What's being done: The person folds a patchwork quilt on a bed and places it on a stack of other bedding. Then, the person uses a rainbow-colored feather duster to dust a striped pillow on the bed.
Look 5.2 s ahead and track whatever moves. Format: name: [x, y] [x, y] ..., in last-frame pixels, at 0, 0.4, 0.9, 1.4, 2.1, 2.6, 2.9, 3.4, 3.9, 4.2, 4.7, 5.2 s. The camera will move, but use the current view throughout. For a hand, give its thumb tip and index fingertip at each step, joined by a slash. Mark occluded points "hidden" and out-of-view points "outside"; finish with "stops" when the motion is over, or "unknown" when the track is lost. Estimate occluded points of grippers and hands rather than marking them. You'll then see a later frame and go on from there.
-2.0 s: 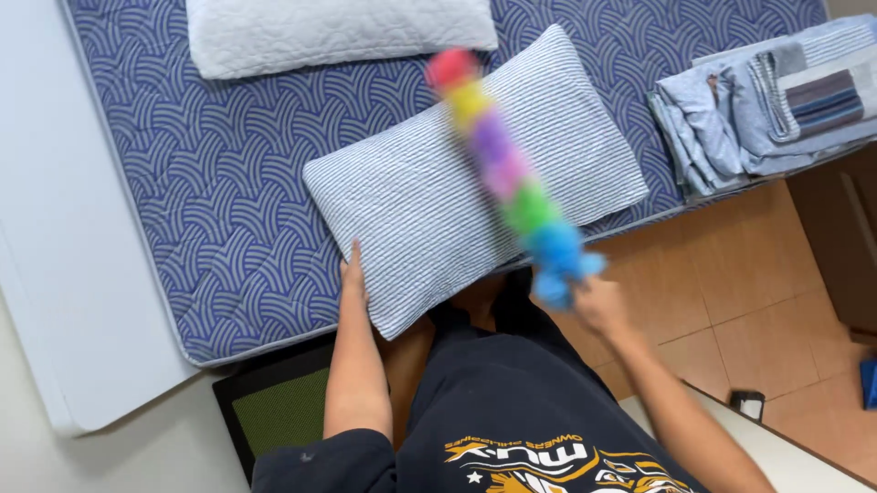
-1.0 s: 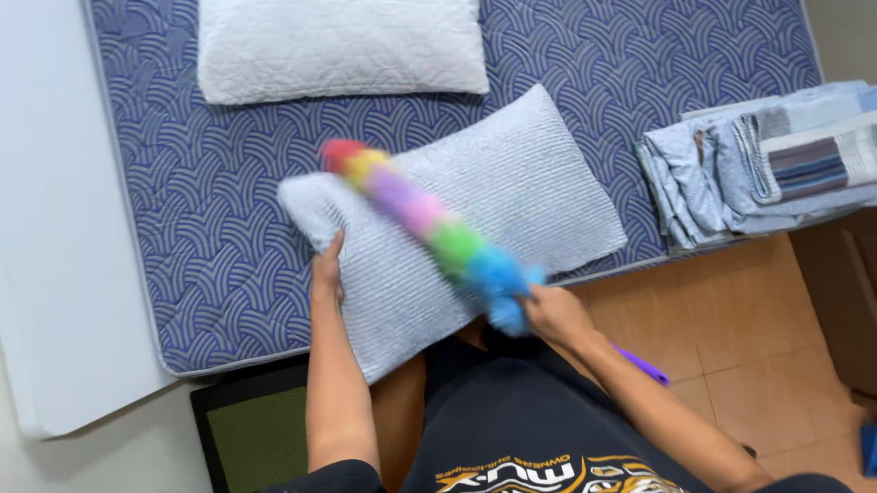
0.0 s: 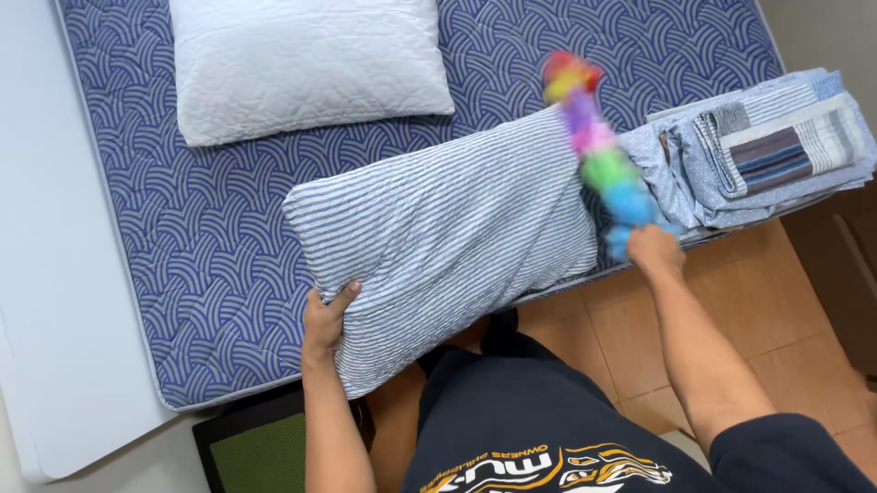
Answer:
rainbow feather duster: [607, 168] [649, 153] [601, 210] [393, 334] [469, 288] [353, 320] [412, 192] [505, 169] [578, 166] [457, 196] [465, 217] [396, 289]
blue and white striped pillow: [441, 246] [433, 230] [431, 222] [434, 212] [394, 232] [403, 228] [397, 234] [408, 240] [436, 238] [440, 234] [442, 241] [438, 222]
left hand: [357, 287]/[352, 268] [364, 363]/[348, 370] [337, 340]/[352, 349] [334, 314]/[345, 312] [296, 330]/[319, 339] [334, 347]/[344, 333] [354, 364]/[360, 346] [360, 364]/[367, 350] [365, 392]/[362, 385] [372, 392]/[367, 385] [370, 392]/[369, 380] [324, 336]/[355, 318]
right hand: [630, 225]/[638, 232] [625, 231]/[624, 243] [605, 267]/[608, 272] [487, 331]/[491, 327] [514, 331]/[517, 335] [440, 325]/[450, 320] [459, 237]/[480, 246] [518, 227]/[533, 237] [588, 216]/[610, 230] [488, 263]/[495, 264] [529, 249]/[529, 243] [481, 316]/[475, 310]

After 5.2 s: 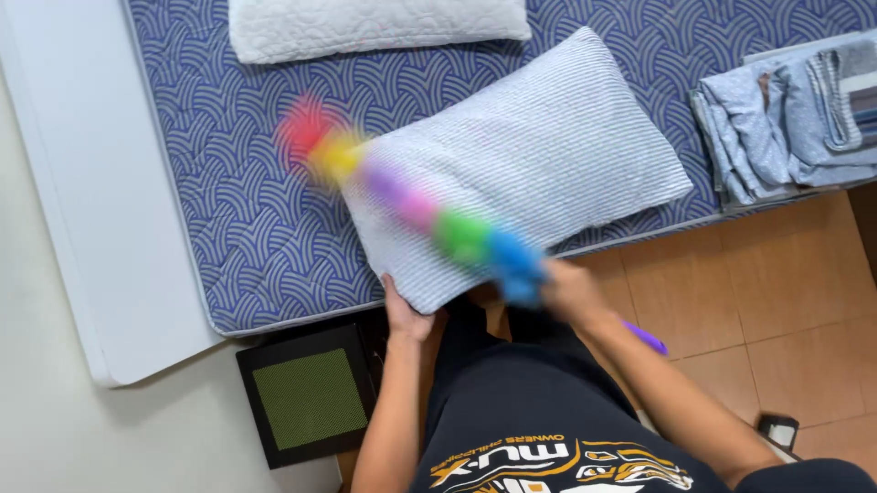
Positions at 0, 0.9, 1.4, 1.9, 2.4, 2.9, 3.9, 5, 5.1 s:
rainbow feather duster: [463, 237] [632, 128] [636, 165] [419, 310] [674, 236] [655, 167] outside [637, 123] [738, 37]
blue and white striped pillow: [514, 171] [479, 190] [478, 190] [498, 177] [484, 192] [477, 195] [462, 170] [480, 183] [484, 179]
left hand: [385, 276]/[415, 262] [376, 316]/[383, 322] [390, 317]/[388, 320] [362, 286]/[381, 265] [367, 304]/[376, 303] [377, 332]/[378, 332] [343, 238]/[313, 230] [372, 271]/[374, 284] [372, 272]/[376, 286]
right hand: [550, 275]/[544, 268] [649, 190]/[650, 190] [669, 216]/[671, 217] [523, 303]/[513, 290] [663, 281]/[654, 306] [642, 225]/[649, 218] [653, 96]/[658, 93] [673, 193]/[676, 154] [725, 155]/[748, 106]

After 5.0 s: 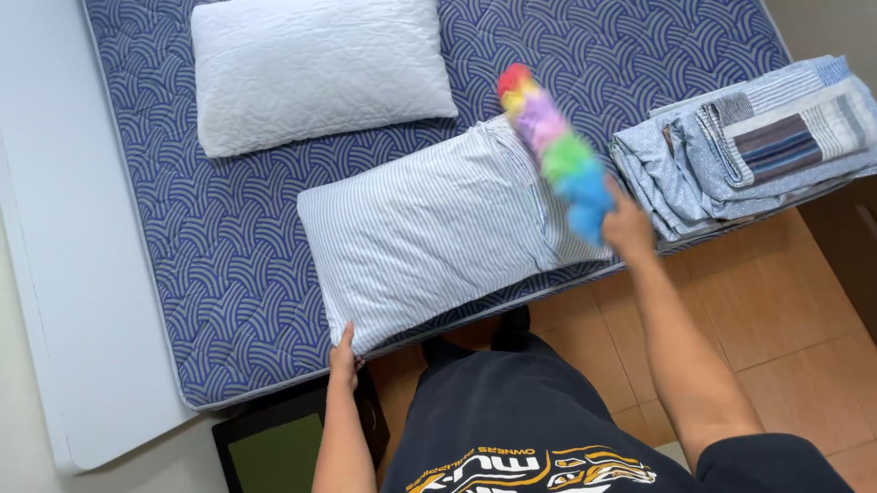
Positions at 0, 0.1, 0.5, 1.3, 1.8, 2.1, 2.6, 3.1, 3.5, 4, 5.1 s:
rainbow feather duster: [566, 160] [622, 82] [584, 173] [679, 262] [645, 243] [544, 214] [505, 219] [470, 222] [606, 195] [498, 194] [562, 283]
blue and white striped pillow: [445, 230] [450, 225] [449, 237] [442, 241] [428, 241] [424, 238] [435, 236] [446, 221] [439, 224] [440, 225] [451, 217]
left hand: [351, 322]/[357, 336] [352, 324]/[358, 338] [353, 333]/[360, 349] [340, 314]/[352, 312] [335, 316]/[350, 315] [338, 317]/[352, 316] [351, 323]/[363, 323] [359, 322]/[371, 323] [354, 326]/[366, 327] [348, 333]/[359, 333] [332, 296]/[350, 287]
right hand: [610, 216]/[606, 183] [639, 178]/[647, 135] [628, 229]/[620, 203] [621, 321]/[632, 301] [587, 317]/[592, 287] [575, 292]/[572, 263] [550, 276]/[544, 250] [516, 293]/[500, 260] [624, 252]/[619, 225] [562, 222]/[542, 202] [593, 344]/[588, 311]

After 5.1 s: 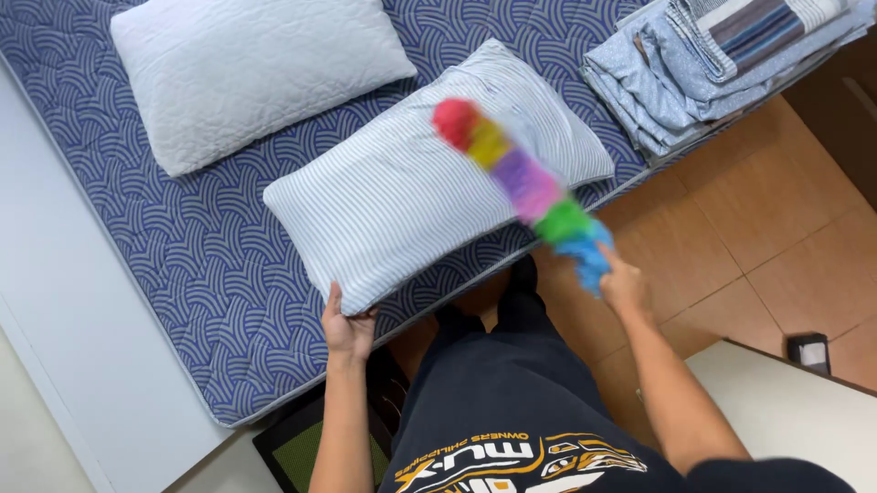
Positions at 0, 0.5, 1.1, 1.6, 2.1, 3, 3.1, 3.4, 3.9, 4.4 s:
rainbow feather duster: [562, 223] [564, 146] [526, 117] [530, 192] [570, 228] [434, 170] [433, 230] [474, 103] [465, 121] [491, 48]
blue and white striped pillow: [436, 178] [440, 184] [443, 194] [443, 179] [438, 188] [400, 212] stops
left hand: [335, 286]/[352, 274] [357, 313]/[368, 308] [371, 330]/[382, 331] [362, 318]/[373, 313] [359, 309]/[374, 302] [412, 353]/[413, 354] [413, 352]/[413, 354] [409, 339]/[403, 339] [406, 339]/[403, 341] [401, 338]/[402, 339]
right hand: [605, 276]/[594, 245] [599, 192]/[595, 168] [602, 135]/[589, 117] [592, 205]/[577, 187] [607, 278]/[601, 258] [487, 227]/[464, 196] [496, 245]/[465, 225] [501, 207]/[485, 165] [498, 210]/[490, 168] [509, 178]/[502, 138]

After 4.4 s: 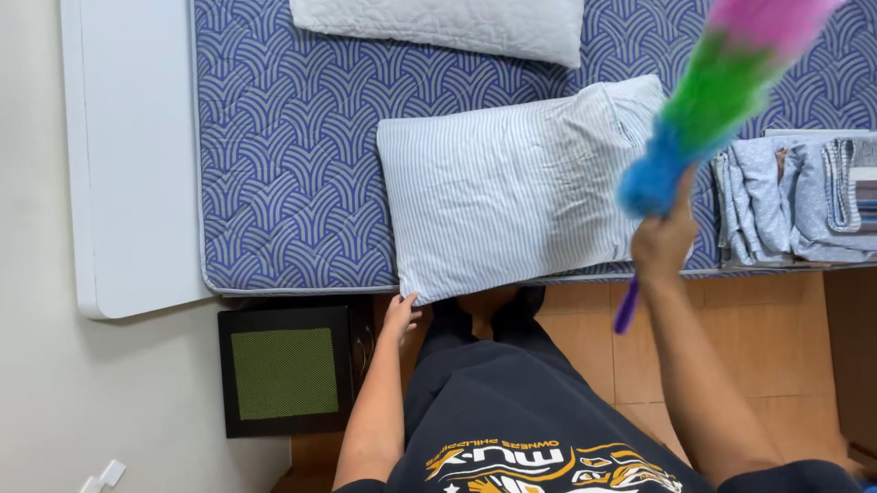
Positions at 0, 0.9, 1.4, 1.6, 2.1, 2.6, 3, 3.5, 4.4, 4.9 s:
rainbow feather duster: [715, 93] [516, 141] [481, 198] [469, 224] [498, 229] [513, 273] [538, 312] [573, 297] [530, 292] [502, 300]
blue and white striped pillow: [532, 189] [532, 189] [532, 189] [532, 189] [532, 189] [532, 189] [532, 189] [538, 169] [528, 184] [492, 195]
left hand: [416, 295]/[410, 295] [416, 296]/[411, 291] [414, 296]/[412, 292] [417, 293]/[411, 290] [393, 303]/[395, 304] [391, 332]/[393, 333] [392, 299]/[390, 300] [379, 270]/[399, 267] [447, 242]/[457, 233] [401, 259]/[409, 262]
right hand: [642, 216]/[659, 177] [527, 230]/[516, 196] [519, 255]/[505, 220] [529, 274]/[507, 239] [556, 283]/[537, 252] [590, 298]/[558, 275] [599, 318]/[562, 303] [660, 318]/[634, 296] [570, 356]/[566, 322] [531, 354]/[542, 328]

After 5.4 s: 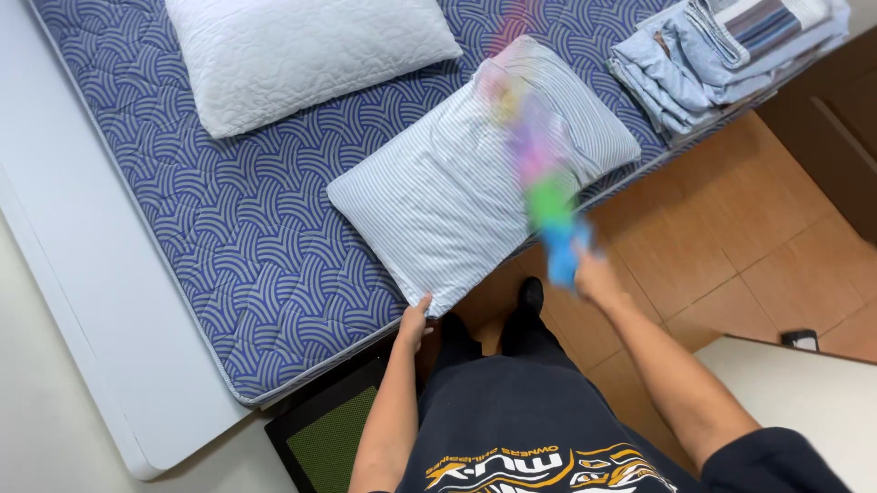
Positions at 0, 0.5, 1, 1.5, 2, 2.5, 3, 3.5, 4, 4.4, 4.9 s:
rainbow feather duster: [548, 203] [507, 251] [489, 276] [593, 158] [620, 133] [493, 210] [556, 125] [464, 175] [494, 167] [604, 122] [480, 212]
blue and white striped pillow: [480, 175] [506, 139] [521, 127] [507, 168] [478, 167] [449, 176] [463, 151] [477, 137] [520, 117] [469, 157] [477, 133]
left hand: [430, 295]/[430, 300] [413, 267]/[429, 256] [414, 273]/[423, 257] [426, 299]/[410, 307] [406, 258]/[410, 265] [349, 220]/[352, 234] [385, 227]/[377, 221] [371, 178]/[365, 166] [402, 173]/[399, 161] [381, 281]/[362, 296] [378, 247]/[394, 240]
right hand: [590, 247]/[591, 239] [577, 265]/[553, 250] [581, 269]/[545, 252] [626, 219]/[614, 194] [621, 193]/[620, 178] [543, 258]/[532, 244] [587, 191]/[578, 159] [541, 202]/[515, 175] [586, 178]/[564, 147] [633, 174]/[628, 149] [546, 234]/[528, 210]

